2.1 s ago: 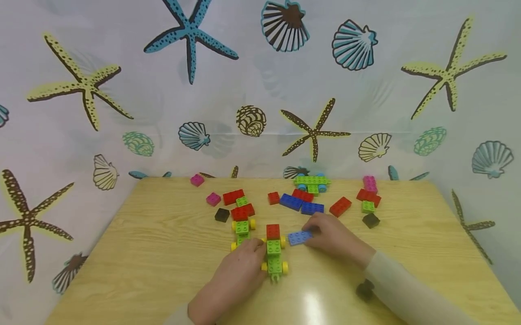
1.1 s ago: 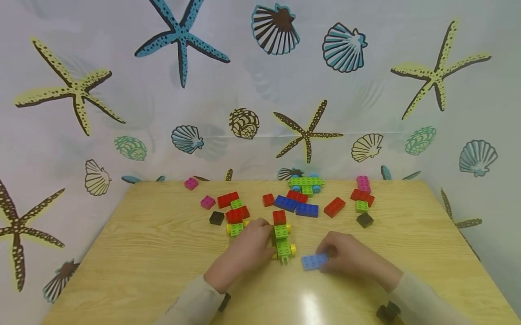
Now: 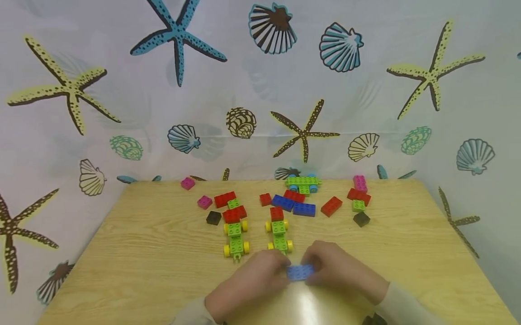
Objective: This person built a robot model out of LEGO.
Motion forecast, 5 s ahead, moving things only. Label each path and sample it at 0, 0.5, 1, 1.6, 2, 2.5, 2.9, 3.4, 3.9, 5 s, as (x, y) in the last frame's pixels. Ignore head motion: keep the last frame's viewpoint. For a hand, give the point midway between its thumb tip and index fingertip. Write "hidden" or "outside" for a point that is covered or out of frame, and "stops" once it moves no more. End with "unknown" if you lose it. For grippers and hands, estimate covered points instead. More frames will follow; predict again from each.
right hand: (288, 262) (288, 260) (288, 258) (289, 257) (289, 257) (288, 257) (288, 257) (291, 249) (303, 213) (308, 207)

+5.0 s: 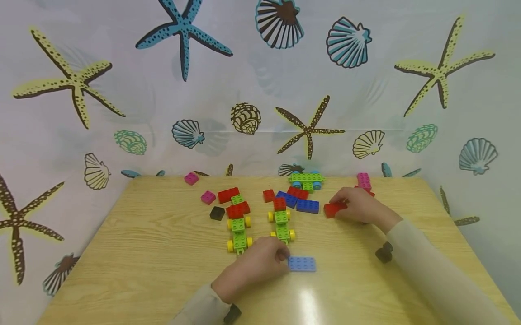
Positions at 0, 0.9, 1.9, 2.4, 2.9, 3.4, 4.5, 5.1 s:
red 2x4 LEGO brick: (335, 209) (326, 242) (315, 260) (316, 260) (316, 259) (315, 259) stops
left hand: (274, 254) (274, 254) (273, 254) (274, 254) (274, 253) (274, 253) (209, 185) (217, 192)
right hand: (312, 204) (301, 236) (292, 252) (291, 252) (288, 250) (285, 251) stops

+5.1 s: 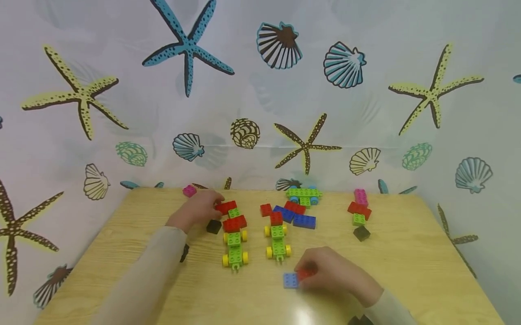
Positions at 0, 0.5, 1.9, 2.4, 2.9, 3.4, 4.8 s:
red 2x4 LEGO brick: (225, 207) (226, 207) (265, 246) (281, 275) stops
left hand: (215, 204) (216, 205) (249, 239) (265, 265) (269, 268) stops

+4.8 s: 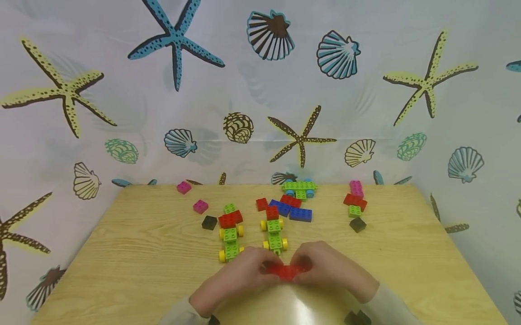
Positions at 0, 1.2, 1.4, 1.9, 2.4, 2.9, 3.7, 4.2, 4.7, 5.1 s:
red 2x4 LEGO brick: (299, 272) (302, 272) (303, 272) (304, 272) (310, 272) (299, 247) (273, 211) (267, 211) (268, 213) (265, 217)
red 2x4 LEGO brick: (279, 272) (281, 272) (281, 272) (280, 273) (282, 273) (271, 251) (245, 215) (240, 213) (242, 216) (239, 220)
left hand: (268, 264) (272, 264) (272, 264) (271, 265) (261, 265) (250, 244) (224, 211) (215, 210) (216, 215) (216, 217)
right hand: (276, 263) (282, 263) (282, 263) (283, 262) (298, 265) (288, 239) (264, 206) (257, 207) (258, 209) (255, 212)

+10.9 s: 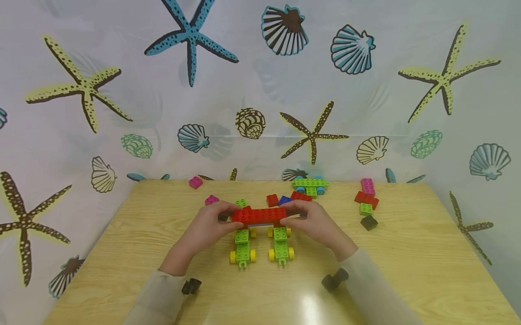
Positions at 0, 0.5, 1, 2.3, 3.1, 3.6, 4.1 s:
light blue flat LEGO plate: (260, 225) (261, 227) (261, 227) (280, 226) (305, 224) stops
red 2x4 LEGO brick: (274, 215) (274, 218) (273, 218) (293, 217) (319, 216) stops
red 2x4 LEGO brick: (247, 217) (247, 218) (248, 219) (266, 219) (292, 215) stops
green LEGO car with yellow wheels and red top: (280, 240) (281, 242) (281, 242) (300, 243) (325, 241) stops
green LEGO car with yellow wheels and red top: (242, 243) (242, 245) (242, 245) (261, 245) (287, 240) stops
left hand: (230, 212) (231, 213) (231, 210) (246, 212) (270, 208) stops
right hand: (265, 209) (266, 211) (264, 208) (282, 209) (307, 206) stops

